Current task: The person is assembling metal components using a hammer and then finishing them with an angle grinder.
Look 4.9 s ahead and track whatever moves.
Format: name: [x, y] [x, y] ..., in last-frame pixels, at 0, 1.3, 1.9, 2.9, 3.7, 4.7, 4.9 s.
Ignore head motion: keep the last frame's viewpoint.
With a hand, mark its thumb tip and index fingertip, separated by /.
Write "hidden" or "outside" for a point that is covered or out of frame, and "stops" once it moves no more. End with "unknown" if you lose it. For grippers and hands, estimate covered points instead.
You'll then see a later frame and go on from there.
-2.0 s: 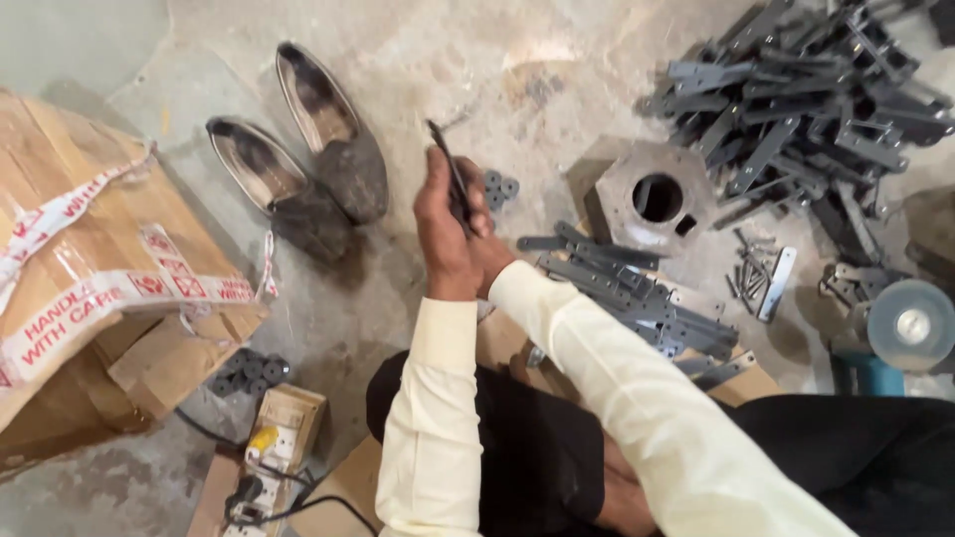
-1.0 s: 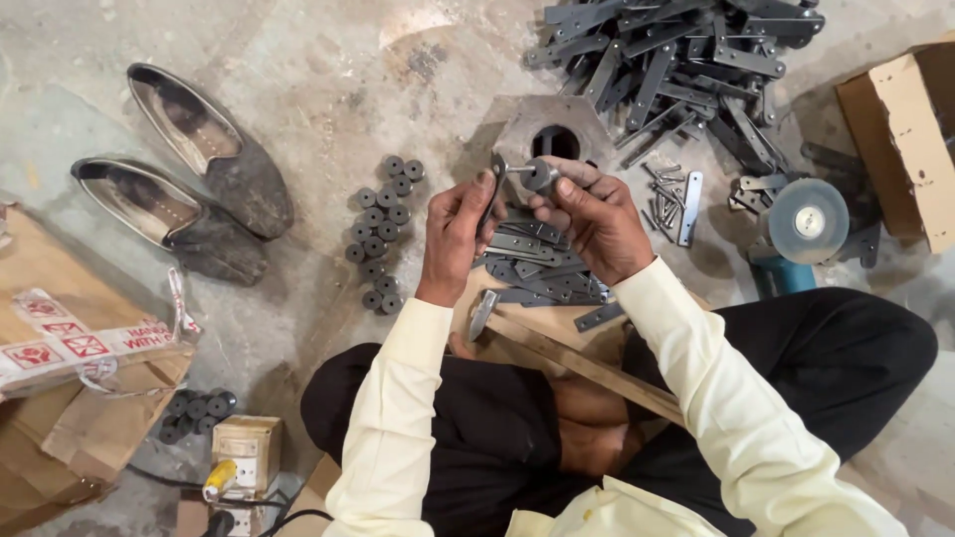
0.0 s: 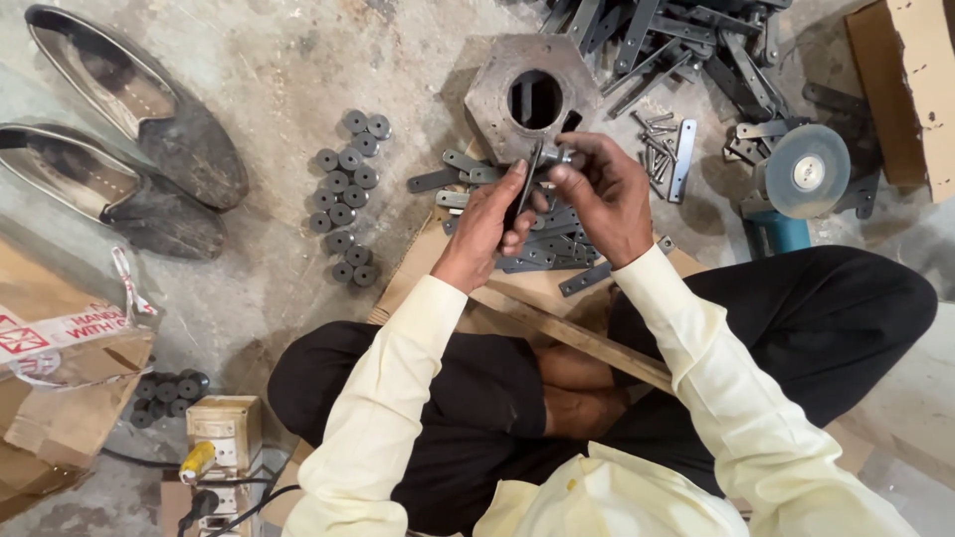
flat metal strip with rivet pin: [527, 182] [508, 170] [511, 163] [510, 167] [509, 171] stops
round grey metal roller: [552, 158] [532, 139] [532, 138] [527, 137] [521, 139] [522, 149] [522, 149]
flat metal strip with holes: hidden hidden hidden [598, 219] [552, 200] [553, 175] [549, 181]
left hand: [516, 164]/[535, 209] [500, 161]/[494, 182] [501, 160]/[493, 178] [502, 166]/[503, 189] [508, 178]/[515, 188] stops
right hand: [558, 174]/[564, 139] [518, 232]/[510, 214] [533, 234]/[535, 214] [628, 171]/[617, 176] [560, 188]/[548, 178] [540, 151]/[544, 156] [537, 159]/[543, 161]

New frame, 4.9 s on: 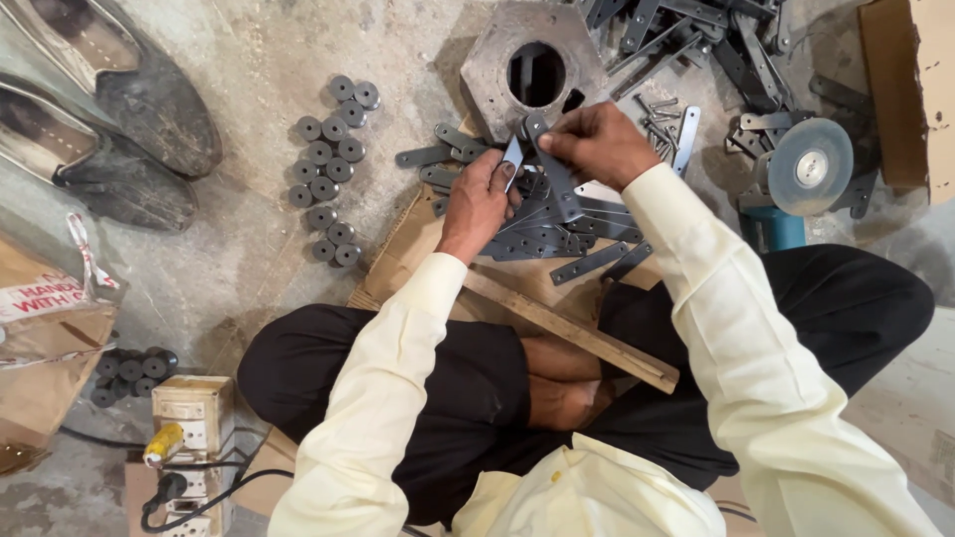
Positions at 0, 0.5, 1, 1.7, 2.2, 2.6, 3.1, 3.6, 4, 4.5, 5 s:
flat metal strip with holes: [554, 167] [518, 165] [519, 158] [520, 147] [520, 145] [517, 147] [498, 139] [504, 139] [507, 142] [514, 147] [520, 140]
wooden-handled hammer: [557, 325] [557, 325] [557, 325] [611, 254] [610, 181] [629, 171] [649, 238] [580, 267] stops
teal angle grinder: [791, 191] [791, 191] [791, 191] [791, 191] [791, 191] [791, 191] [791, 191] [791, 191] [807, 185] [797, 181] [891, 59]
left hand: [510, 164]/[517, 174] [500, 161]/[503, 151] [515, 164]/[511, 183] [520, 160]/[498, 183] [518, 157]/[497, 176] [514, 154]/[502, 175] [481, 132]/[493, 156] [498, 152]/[500, 165] [500, 165]/[500, 175] [505, 170]/[503, 175] [511, 164]/[505, 168]
right hand: [543, 143]/[549, 145] [527, 134]/[530, 152] [540, 163]/[539, 166] [623, 301]/[638, 252] [594, 184]/[603, 184] [607, 176]/[626, 177] [613, 265]/[584, 230] [948, 181]/[935, 188] [835, 232]/[812, 234] [812, 196]/[740, 204] [930, 67]/[856, 66]

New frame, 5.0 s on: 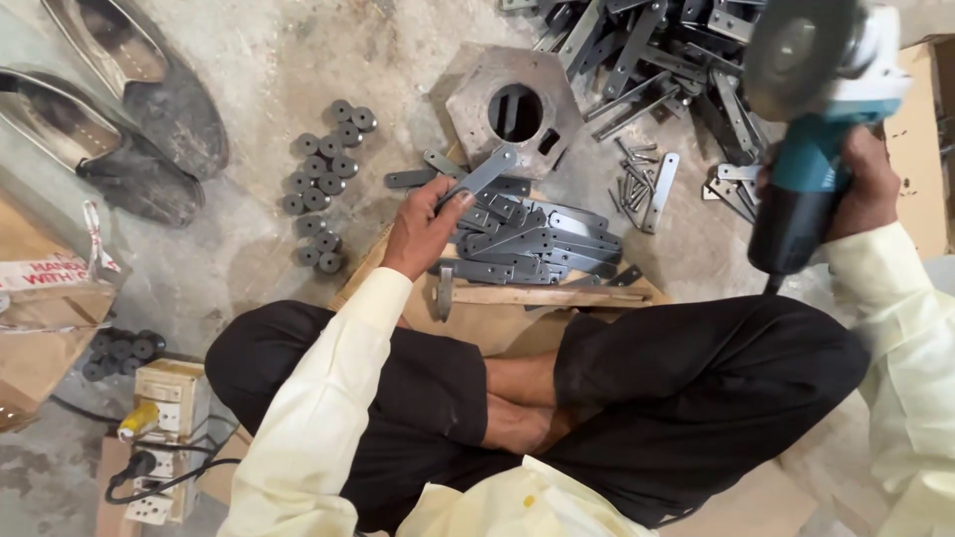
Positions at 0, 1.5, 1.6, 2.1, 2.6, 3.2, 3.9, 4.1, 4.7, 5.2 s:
teal angle grinder: [813, 131] [593, 179] [584, 185] [585, 173] [584, 188] [585, 181] [635, 156] [621, 164] [590, 190] [843, 203]
right hand: [857, 141]/[800, 133] [606, 225]/[653, 181] [599, 238]/[642, 184] [598, 226]/[653, 184] [600, 244]/[639, 186] [598, 236]/[634, 182] [637, 206]/[691, 162] [632, 219]/[678, 171] [608, 242]/[640, 184] [839, 220]/[838, 208]

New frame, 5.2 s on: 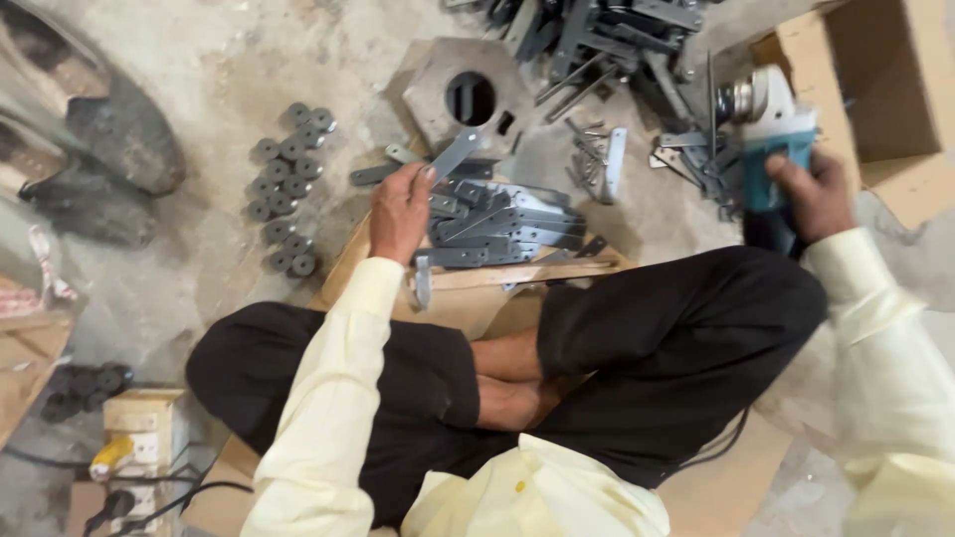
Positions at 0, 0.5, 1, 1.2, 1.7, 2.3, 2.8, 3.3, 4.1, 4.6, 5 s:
flat metal strip with holes: [451, 157] [446, 151] [455, 157] [454, 160] [454, 158] [407, 124] [445, 152] stops
wooden-handled hammer: [512, 274] [512, 274] [512, 274] [512, 274] [512, 274] [547, 252] [591, 149] [569, 152] [542, 153] [557, 145] [597, 135]
teal angle grinder: [773, 149] [696, 192] [713, 196] [699, 183] [703, 173] stops
left hand: [429, 168]/[432, 171] [428, 168]/[439, 181] [435, 168]/[444, 182] [433, 176]/[442, 188] [435, 174]/[439, 191] [383, 143]/[402, 166] [421, 164]/[426, 183] stops
right hand: [772, 164]/[769, 157] [724, 212]/[667, 217] [700, 244]/[699, 236] [678, 250]/[712, 224] [573, 274]/[565, 239] [524, 273]/[518, 250] [584, 175]/[594, 153] [582, 172]/[570, 127] [547, 179]/[558, 158] [547, 181]/[566, 154] [576, 171]/[577, 159]

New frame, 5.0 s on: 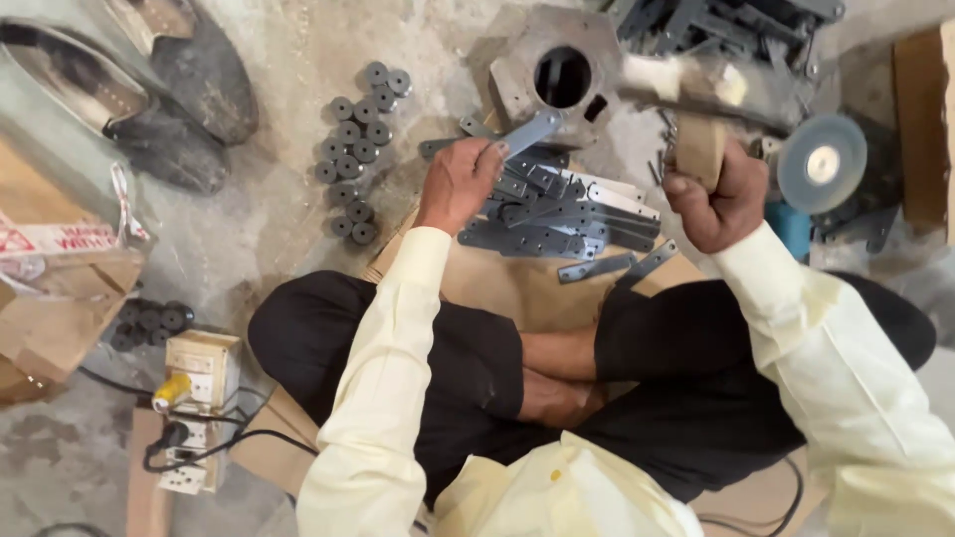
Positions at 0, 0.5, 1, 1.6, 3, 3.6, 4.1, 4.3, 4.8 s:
wooden-handled hammer: [698, 137] [621, 144] [666, 153] [647, 153] [559, 275] stops
flat metal strip with holes: hidden hidden hidden hidden hidden [517, 163] [520, 160] [527, 164] [535, 156]
left hand: [497, 148]/[490, 167] [496, 147]/[490, 169] [502, 151]/[490, 165] [500, 149]/[492, 174] [439, 118]/[428, 97] [475, 177]/[475, 179] [517, 174]/[530, 181] [521, 174]/[530, 181] [522, 161]/[534, 169]
right hand: [667, 174]/[668, 160] [618, 185]/[645, 174] [647, 175]/[671, 153] [626, 183]/[643, 170] [562, 199]/[555, 172] [544, 201]/[542, 189] [602, 159]/[596, 172] [672, 142]/[679, 127] [647, 173]/[655, 164]

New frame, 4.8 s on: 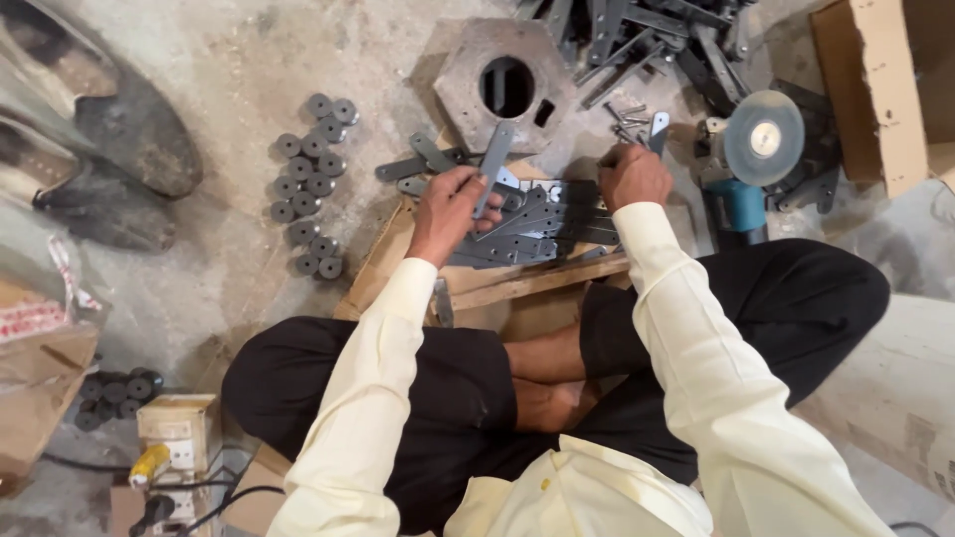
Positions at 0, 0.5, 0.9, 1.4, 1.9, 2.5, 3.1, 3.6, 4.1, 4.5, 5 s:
wooden-handled hammer: [534, 282] [534, 282] [534, 282] [534, 282] [537, 284] [605, 163] [584, 143] [583, 131] [643, 137] [645, 141] [567, 143]
flat metal strip with holes: [491, 169] [491, 157] [490, 153] [495, 155] [487, 147] [485, 147] [487, 138] stops
small steel rivet pin: hidden [528, 112] [507, 117] [506, 115] [505, 112] [501, 115] [499, 113] [498, 112] [502, 115] [496, 111] hidden
left hand: [479, 175]/[492, 181] [480, 171]/[492, 170] [478, 168]/[489, 167] [476, 169]/[489, 163] [471, 162]/[482, 170] stops
right hand: [604, 169]/[611, 159] [537, 116]/[532, 103] [517, 120]/[515, 108] [526, 137]/[508, 115] [533, 287]/[523, 274] [608, 198]/[619, 157] [591, 172]/[611, 159] [589, 164]/[609, 151] [625, 169]/[627, 140] [618, 168]/[614, 157] [577, 178]/[597, 154]

